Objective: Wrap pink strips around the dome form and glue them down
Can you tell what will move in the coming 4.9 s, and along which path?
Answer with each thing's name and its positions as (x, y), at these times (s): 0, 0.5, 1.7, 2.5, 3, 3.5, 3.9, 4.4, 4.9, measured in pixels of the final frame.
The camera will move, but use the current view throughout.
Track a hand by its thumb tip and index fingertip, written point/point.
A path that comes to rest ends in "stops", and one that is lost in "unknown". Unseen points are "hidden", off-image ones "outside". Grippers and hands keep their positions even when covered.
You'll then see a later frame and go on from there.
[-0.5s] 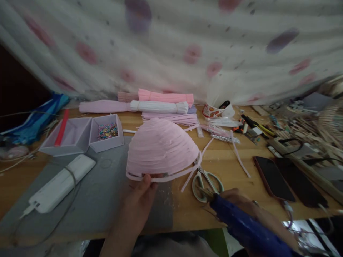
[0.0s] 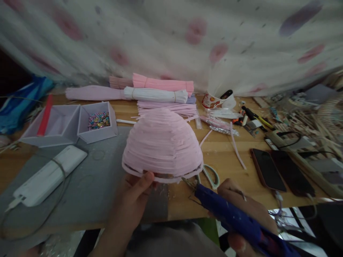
pink strip-covered dome form: (162, 145) (163, 145) (163, 146) (162, 147) (161, 147) (161, 147) (152, 147) (145, 154) (147, 150)
long pink strip: (205, 139) (205, 139) (205, 139) (205, 139) (205, 139) (205, 139) (205, 139) (205, 139) (213, 148)
blue hot glue gun: (236, 220) (232, 213) (244, 225) (238, 226) (236, 226) (233, 233) (247, 164) (239, 160) (239, 160)
left hand: (154, 170)/(148, 166) (157, 170)/(152, 154) (155, 172)/(153, 159) (156, 173)/(154, 161) (156, 173)/(154, 162) (155, 172)/(150, 164) (137, 171)/(130, 157) (122, 167)/(123, 162) unknown
right hand: outside/(215, 221) (224, 237)/(219, 219) (231, 243)/(215, 211) (222, 238)/(219, 224) (219, 240)/(216, 222) (210, 235)/(210, 221) (235, 161)/(238, 166) unknown

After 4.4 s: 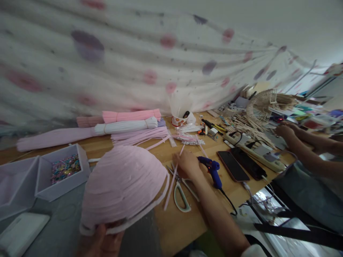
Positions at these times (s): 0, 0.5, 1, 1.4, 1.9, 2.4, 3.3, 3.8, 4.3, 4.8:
pink strip-covered dome form: (124, 189) (125, 185) (126, 180) (127, 179) (123, 183) (126, 183) (129, 183) (128, 183) (129, 182) (130, 181)
long pink strip: (174, 177) (182, 164) (166, 206) (162, 201) (161, 204) (161, 209) (161, 215) (164, 215) (165, 213) (166, 212)

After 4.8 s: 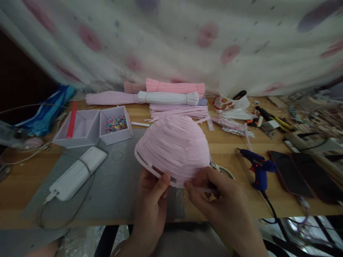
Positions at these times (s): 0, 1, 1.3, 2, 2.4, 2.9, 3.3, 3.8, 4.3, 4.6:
pink strip-covered dome form: (173, 150) (169, 148) (165, 147) (165, 147) (164, 147) (164, 150) (165, 151) (162, 149) (164, 153) (164, 154)
long pink strip: (202, 189) (201, 184) (194, 180) (192, 175) (189, 178) (189, 185) (188, 178) (185, 177) (191, 190) (191, 191)
left hand: (171, 171)/(160, 162) (158, 168)/(149, 163) (151, 167)/(143, 162) (154, 170)/(149, 168) (160, 178)/(151, 163) (159, 179)/(151, 171) (161, 180)/(152, 169) (160, 177)/(151, 168) (170, 184)/(160, 175) (169, 186)/(160, 179)
right hand: (189, 182)/(197, 193) (191, 182)/(194, 185) (188, 179)/(192, 180) (187, 174)/(193, 172) (186, 177)/(190, 176) (186, 182)/(189, 182) (190, 176)/(193, 181) (189, 176)/(192, 179) (180, 190)/(178, 190) (180, 190)/(175, 189)

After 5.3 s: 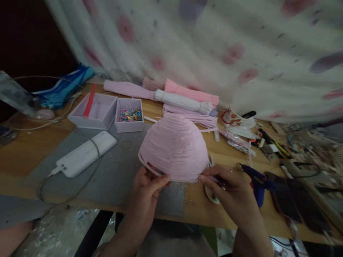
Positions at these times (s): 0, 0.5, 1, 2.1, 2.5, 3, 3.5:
pink strip-covered dome form: (174, 149) (172, 148) (172, 146) (170, 142) (170, 142) (173, 146) (177, 147)
long pink strip: (198, 178) (199, 176) (198, 171) (195, 167) (194, 167) (195, 173) (194, 175)
left hand: (171, 174)/(162, 162) (164, 171)/(156, 162) (163, 169)/(154, 160) (156, 167)/(154, 158) (174, 188)/(173, 190) (176, 184)/(175, 204) (184, 182)/(184, 186)
right hand: (199, 177)/(201, 180) (200, 174)/(205, 180) (201, 167)/(207, 172) (198, 159)/(203, 167) (197, 158)/(203, 166) (200, 165)/(207, 173) (203, 166)/(206, 177)

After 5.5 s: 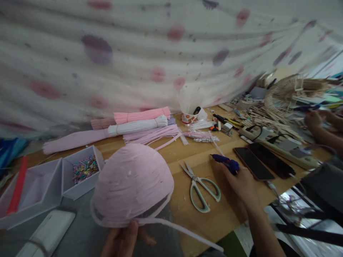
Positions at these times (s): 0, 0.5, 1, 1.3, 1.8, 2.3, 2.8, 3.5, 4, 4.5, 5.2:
long pink strip: hidden (163, 218) (152, 218) (151, 219) (150, 220) (151, 220) (150, 221) (160, 218) (161, 220) (162, 219) (159, 207)
blue hot glue gun: (227, 164) (229, 207) (203, 236) (203, 235) (202, 237) (201, 234) (195, 230) (214, 214) (222, 194) (225, 187) (225, 187)
right hand: (220, 164)/(228, 174) (209, 217)/(208, 207) (180, 249)/(191, 235) (180, 249)/(190, 234) (180, 255)/(192, 238) (178, 249)/(192, 236) outside/(194, 236) (201, 240)/(203, 212) (207, 198)/(213, 196) (213, 194)/(215, 181) (175, 199)/(176, 204)

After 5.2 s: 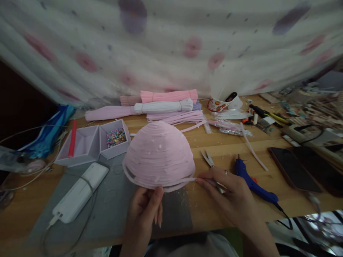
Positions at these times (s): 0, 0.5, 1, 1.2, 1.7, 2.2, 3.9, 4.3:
pink strip-covered dome form: (159, 156) (155, 154) (152, 153) (151, 148) (145, 157) (143, 156) (155, 155) (154, 153)
long pink strip: (180, 181) (172, 178) (162, 179) (159, 173) (161, 178) (159, 183) (168, 194) (178, 195)
left hand: (162, 184)/(159, 199) (152, 182)/(150, 199) (142, 180)/(134, 196) (139, 174)/(145, 181) (161, 177)/(170, 178) (158, 180)/(165, 184) (153, 179)/(157, 196) (158, 178)/(160, 203)
right hand: (196, 179)/(196, 184) (191, 173)/(189, 176) (184, 177)/(181, 179) (178, 178)/(181, 183) (169, 179)/(170, 185) (166, 180)/(168, 183) (205, 193)/(206, 193) (251, 184)/(246, 171)

